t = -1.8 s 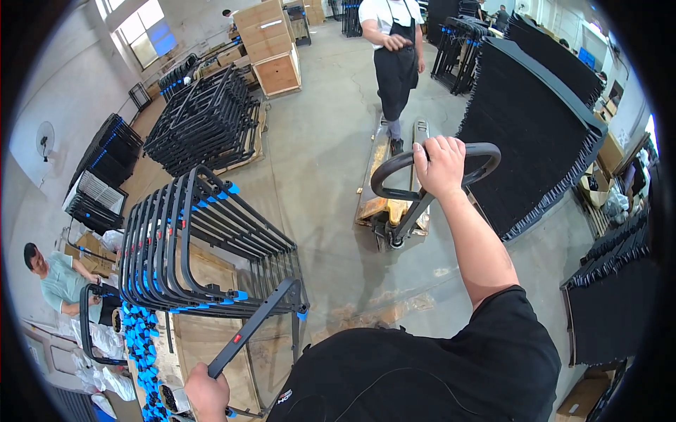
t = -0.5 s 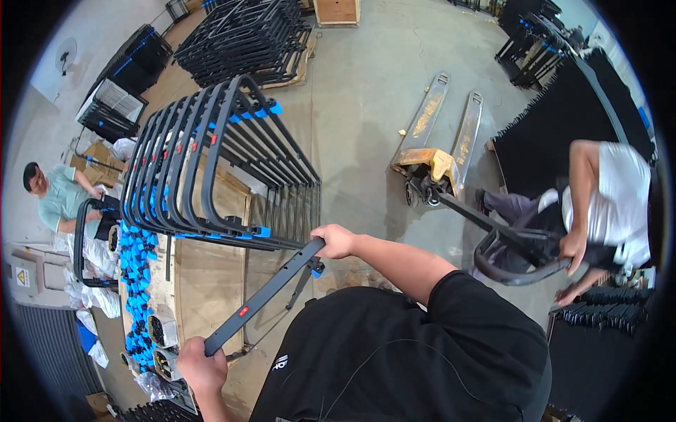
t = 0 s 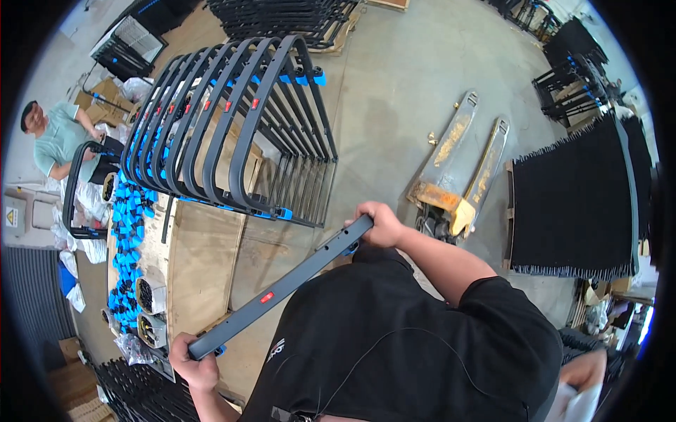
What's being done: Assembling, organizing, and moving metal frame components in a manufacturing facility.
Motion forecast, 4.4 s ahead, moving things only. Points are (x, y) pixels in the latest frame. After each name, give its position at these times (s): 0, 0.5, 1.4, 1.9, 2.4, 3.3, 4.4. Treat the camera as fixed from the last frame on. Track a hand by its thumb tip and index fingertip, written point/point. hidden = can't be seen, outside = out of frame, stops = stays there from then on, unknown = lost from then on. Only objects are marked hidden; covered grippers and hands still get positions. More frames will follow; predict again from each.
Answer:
black U-shaped metal frame with blue clips and red label: (287, 285) (321, 224) (279, 142) (278, 144) (291, 149) (344, 134) (344, 134)
left hand: (205, 346)/(199, 345) (243, 293)/(237, 296) (276, 189)/(272, 198) (271, 191)/(264, 194) (273, 195)/(263, 199) (309, 332)/(320, 339) (320, 405)/(326, 404)
right hand: (348, 225)/(361, 224) (372, 112)/(389, 109) (321, 50)/(314, 48) (316, 49)/(307, 46) (318, 49)/(312, 45) (417, 218)/(412, 218) (216, 321)/(217, 317)

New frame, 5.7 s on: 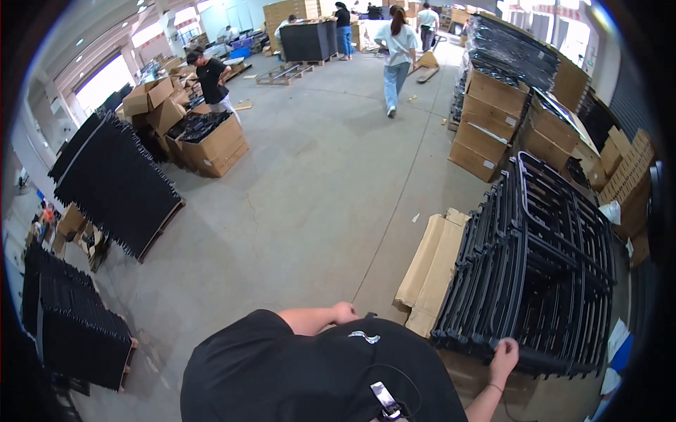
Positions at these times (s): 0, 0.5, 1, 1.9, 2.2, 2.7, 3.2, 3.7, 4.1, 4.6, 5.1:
plain black U-shaped metal frame: (549, 200) (549, 200) (549, 200) (539, 230) (542, 239) (575, 215) (571, 170) (540, 154) (538, 166) (553, 211) (403, 315)
left hand: (357, 318)/(352, 316) (309, 275)/(302, 278) (361, 172)/(360, 175) (519, 161)/(517, 165) (527, 163)/(523, 164) (561, 124)/(559, 125) (556, 108)/(558, 108) (499, 90)/(501, 88) (459, 100)/(458, 102) (480, 99)/(486, 100) (485, 202)/(483, 197)
right hand: (503, 343)/(504, 342) (534, 296)/(532, 305) (524, 266)/(525, 280) (512, 255)/(517, 264) (441, 237)/(434, 242) (461, 229)/(457, 232) (485, 247)/(483, 250) (588, 164)/(582, 167) (555, 97)/(552, 98) (517, 62)/(524, 64) (323, 244)/(331, 251)

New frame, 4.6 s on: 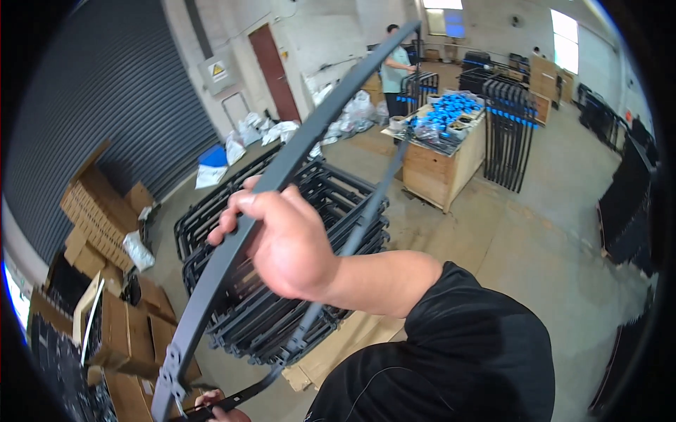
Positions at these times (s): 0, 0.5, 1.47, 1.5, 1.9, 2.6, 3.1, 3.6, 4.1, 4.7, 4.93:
plain black U-shaped metal frame: (280, 227) (468, 224) (504, 168) (504, 165) (504, 151) (492, 110) (483, 106) (478, 102) stops
left hand: (215, 403)/(205, 394) (366, 269)/(365, 274) (494, 138)/(491, 133) (494, 135)/(491, 130) (507, 120)/(504, 120) (492, 113)/(488, 113) (485, 108)/(480, 109) (481, 106)/(478, 101) stops
right hand: (260, 195)/(255, 184) (535, 175)/(530, 179) (555, 187)/(549, 189) (555, 182)/(548, 187) (534, 160)/(526, 167) (516, 149)/(515, 151) (495, 108)/(495, 107) (483, 103)/(480, 100) stops

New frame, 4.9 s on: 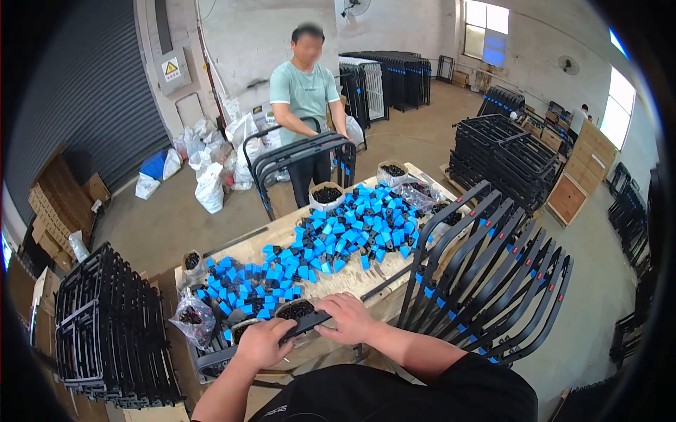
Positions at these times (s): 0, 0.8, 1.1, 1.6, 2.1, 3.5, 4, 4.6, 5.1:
plain black U-shaped metal frame: (298, 327) (297, 326) (296, 327) (290, 330) (290, 330) (312, 389) outside outside outside
left hand: (293, 341)/(292, 325) (292, 337)/(293, 324) (291, 338)/(293, 325) (291, 340)/(292, 326) (293, 341)/(290, 326) (352, 373)/(354, 379) outside outside outside
right hand: (320, 326)/(321, 310) (347, 325)/(328, 321) (339, 334)/(327, 327) (344, 318)/(319, 322) (334, 319)/(315, 326) (357, 370)/(356, 382) outside outside outside

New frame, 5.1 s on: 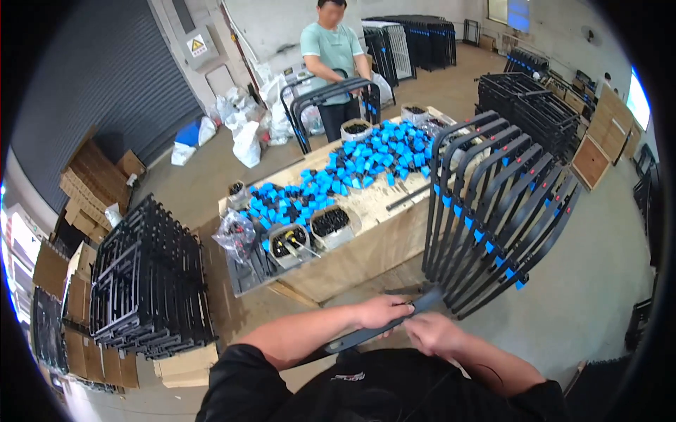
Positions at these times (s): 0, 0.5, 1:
plain black U-shaped metal frame: (357, 337) (350, 291) (317, 225)
left hand: (412, 307)/(404, 319) (372, 281)/(358, 270) (329, 232)/(307, 231)
right hand: (417, 329)/(425, 347) (399, 323)/(406, 323) (383, 283)/(388, 283)

